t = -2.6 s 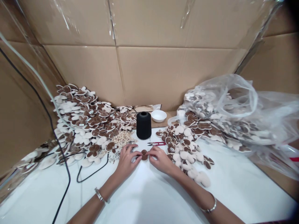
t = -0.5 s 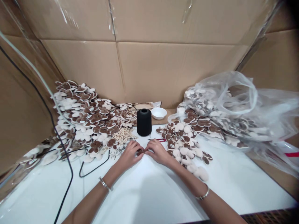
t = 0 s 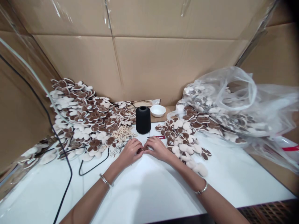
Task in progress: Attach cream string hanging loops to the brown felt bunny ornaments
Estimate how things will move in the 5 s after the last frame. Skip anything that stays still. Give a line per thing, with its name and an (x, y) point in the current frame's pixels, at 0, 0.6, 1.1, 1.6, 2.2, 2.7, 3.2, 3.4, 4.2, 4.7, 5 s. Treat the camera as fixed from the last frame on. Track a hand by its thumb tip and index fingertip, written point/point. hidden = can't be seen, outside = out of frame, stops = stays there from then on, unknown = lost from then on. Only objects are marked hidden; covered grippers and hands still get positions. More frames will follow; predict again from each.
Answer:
brown felt bunny ornament: (142, 149) (143, 150) (140, 152) (142, 154) (143, 154) (143, 154) (144, 154) (144, 155) (146, 137) (143, 134) (137, 152)
black thread spool: (143, 120) (143, 120) (143, 120) (143, 120) (147, 122) stops
left hand: (143, 150)/(144, 150) (142, 150)/(143, 150) (141, 152)/(142, 152) (147, 116)/(151, 109) (157, 117)/(152, 109) (159, 118)/(160, 110) (154, 120)/(152, 122) (144, 128)/(141, 132) (140, 142)/(138, 145) (134, 141)/(134, 140) (140, 132)/(142, 133)
right hand: (143, 152)/(145, 149) (145, 151)/(146, 150) (144, 152)/(145, 153) (146, 154)/(145, 155) (147, 155)/(146, 155) (146, 155)/(146, 156) (147, 155)/(147, 156) (147, 156)/(147, 156) (148, 138)/(147, 140) (145, 137)/(145, 138) (141, 154)/(142, 155)

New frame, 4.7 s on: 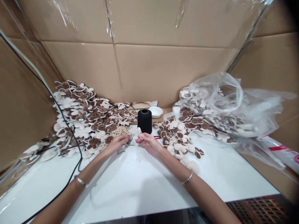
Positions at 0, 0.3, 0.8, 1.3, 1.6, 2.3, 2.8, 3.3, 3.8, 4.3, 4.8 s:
brown felt bunny ornament: (139, 133) (134, 149) (136, 164) (129, 135) (129, 134) (128, 134) (129, 136) (131, 139) (130, 137) (128, 137) (134, 138)
left hand: (131, 139)/(132, 139) (136, 131)/(139, 132) (124, 143)/(126, 145) (125, 150)/(125, 154) (125, 151)/(126, 154) (124, 150)/(126, 153) (127, 130)/(129, 132) (126, 136)/(130, 140) (128, 148)/(131, 150) (128, 140)/(129, 143) (128, 139)/(131, 141)
right hand: (141, 135)/(142, 137) (137, 150)/(138, 152) (138, 165)/(140, 168) (132, 137)/(131, 138) (132, 136)/(131, 137) (130, 137)/(131, 139) (132, 139)/(130, 141) (134, 140)/(131, 142) (134, 139)/(133, 141) (133, 139)/(132, 138) (135, 139)/(133, 141)

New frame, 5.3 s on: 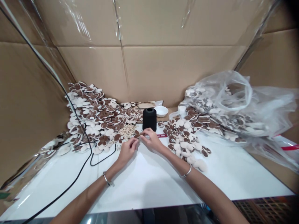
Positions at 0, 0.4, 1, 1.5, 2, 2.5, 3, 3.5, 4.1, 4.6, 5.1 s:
left hand: (137, 141)/(139, 143) (137, 131)/(140, 133) (137, 141)/(138, 143) (136, 133)/(138, 136) (136, 144)/(137, 146) (141, 141)/(140, 142) (138, 132)/(139, 135) (139, 142)/(140, 145) (137, 131)/(143, 130) (140, 136)/(143, 135) (138, 136)/(139, 137)

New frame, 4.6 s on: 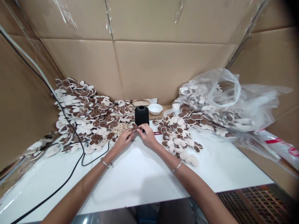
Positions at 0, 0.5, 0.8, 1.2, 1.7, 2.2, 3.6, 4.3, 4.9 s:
brown felt bunny ornament: (135, 129) (133, 136) (131, 140) (132, 131) (134, 134) (130, 138) (129, 138) (126, 139) (125, 142)
left hand: (134, 134)/(137, 133) (131, 135)/(133, 136) (129, 135)/(132, 135) (131, 134)/(134, 134) (132, 135)/(134, 135) (130, 135)/(132, 135) (130, 136)/(127, 135) (128, 135)/(126, 139) (126, 139)/(126, 141)
right hand: (138, 130)/(137, 130) (138, 135)/(135, 138) (134, 140)/(131, 142) (135, 132)/(133, 131) (137, 132)/(135, 132) (133, 138)/(132, 140) (130, 136)/(131, 138) (129, 130)/(127, 128) (131, 127)/(133, 130)

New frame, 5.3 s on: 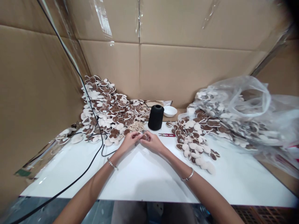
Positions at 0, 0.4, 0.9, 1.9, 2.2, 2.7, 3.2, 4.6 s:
right hand: (141, 140)/(144, 138) (144, 141)/(144, 143) (143, 138)/(141, 140) (147, 135)/(147, 139) (146, 136)/(146, 140) (146, 136)/(146, 140) (145, 137)/(144, 141) (146, 128)/(148, 132)

